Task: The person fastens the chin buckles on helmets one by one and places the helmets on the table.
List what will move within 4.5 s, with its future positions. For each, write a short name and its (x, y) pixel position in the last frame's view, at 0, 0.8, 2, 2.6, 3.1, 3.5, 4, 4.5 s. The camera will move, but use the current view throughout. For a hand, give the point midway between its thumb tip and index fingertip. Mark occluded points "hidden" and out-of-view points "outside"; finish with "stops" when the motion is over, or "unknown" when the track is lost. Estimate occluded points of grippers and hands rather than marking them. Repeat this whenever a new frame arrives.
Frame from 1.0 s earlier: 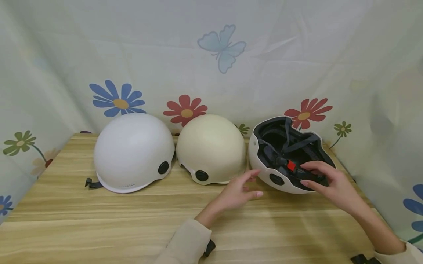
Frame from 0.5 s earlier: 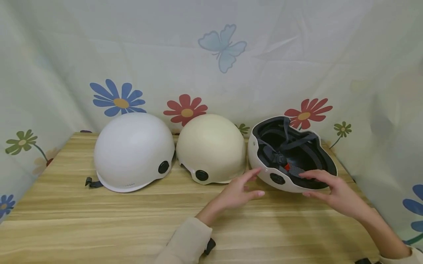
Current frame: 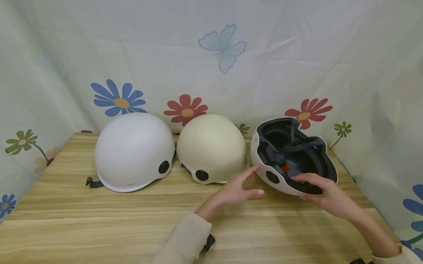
white helmet: (292, 156) (292, 157) (291, 157) (292, 157) (293, 158) (295, 158) (301, 156) (297, 159)
right hand: (289, 187) (284, 184) (311, 143) (313, 147) (316, 150) (319, 150) (332, 150) (331, 165)

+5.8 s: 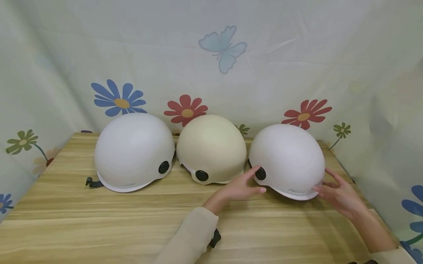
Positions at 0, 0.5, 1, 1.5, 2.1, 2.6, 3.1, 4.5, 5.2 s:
left hand: (258, 175) (258, 172) (259, 174) (259, 173) (258, 173) (256, 174) (250, 176) (187, 169) (181, 162)
right hand: (313, 175) (308, 170) (306, 170) (306, 171) (306, 170) (307, 170) (299, 171) (283, 180) (262, 179)

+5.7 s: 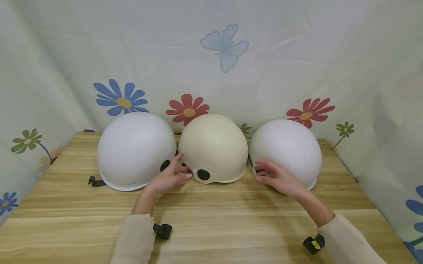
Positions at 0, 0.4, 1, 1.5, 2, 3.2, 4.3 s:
cream helmet: (213, 148) (213, 148) (212, 148) (213, 147) (212, 143) (215, 142) (222, 143)
left hand: (183, 162) (184, 163) (184, 164) (186, 158) (190, 153) (198, 154) (202, 154)
right hand: (250, 168) (244, 159) unknown

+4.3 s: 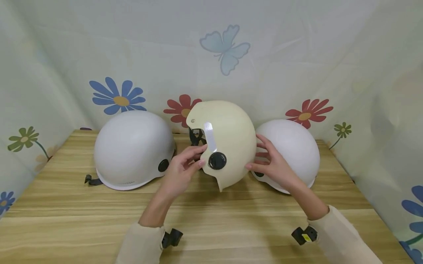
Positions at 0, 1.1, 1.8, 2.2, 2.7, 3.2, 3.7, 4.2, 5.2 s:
cream helmet: (223, 143) (212, 149) (213, 149) (212, 148) (212, 148) (214, 149) (216, 151) (215, 157) (214, 165)
left hand: (203, 153) (212, 176) (217, 179) (218, 179) (220, 178) (213, 174) (195, 164) (177, 145) (173, 152)

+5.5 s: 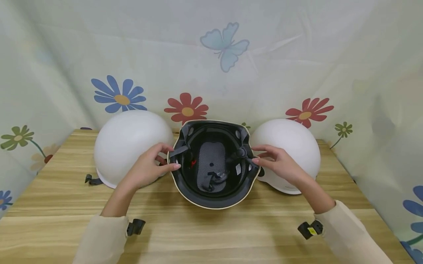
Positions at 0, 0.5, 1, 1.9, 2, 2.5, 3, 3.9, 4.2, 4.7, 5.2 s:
left hand: (174, 157) (176, 161) (177, 161) (179, 162) (178, 162) (179, 161) (179, 162) (184, 162) (186, 164) stops
right hand: (247, 154) (246, 158) (246, 158) (247, 158) (247, 159) (247, 160) (248, 150) (218, 171) (216, 171) (211, 168) (208, 172)

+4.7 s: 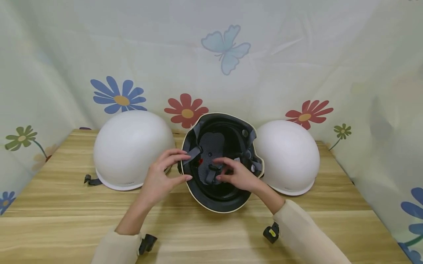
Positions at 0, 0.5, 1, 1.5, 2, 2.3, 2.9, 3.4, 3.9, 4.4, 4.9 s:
left hand: (188, 167) (186, 166) (183, 165) (181, 165) (182, 165) (182, 165) (183, 165) (184, 163) (184, 159) (195, 145) (197, 151)
right hand: (211, 169) (208, 173) (218, 163) (233, 162) (237, 166) (237, 165) (236, 163) (233, 167) stops

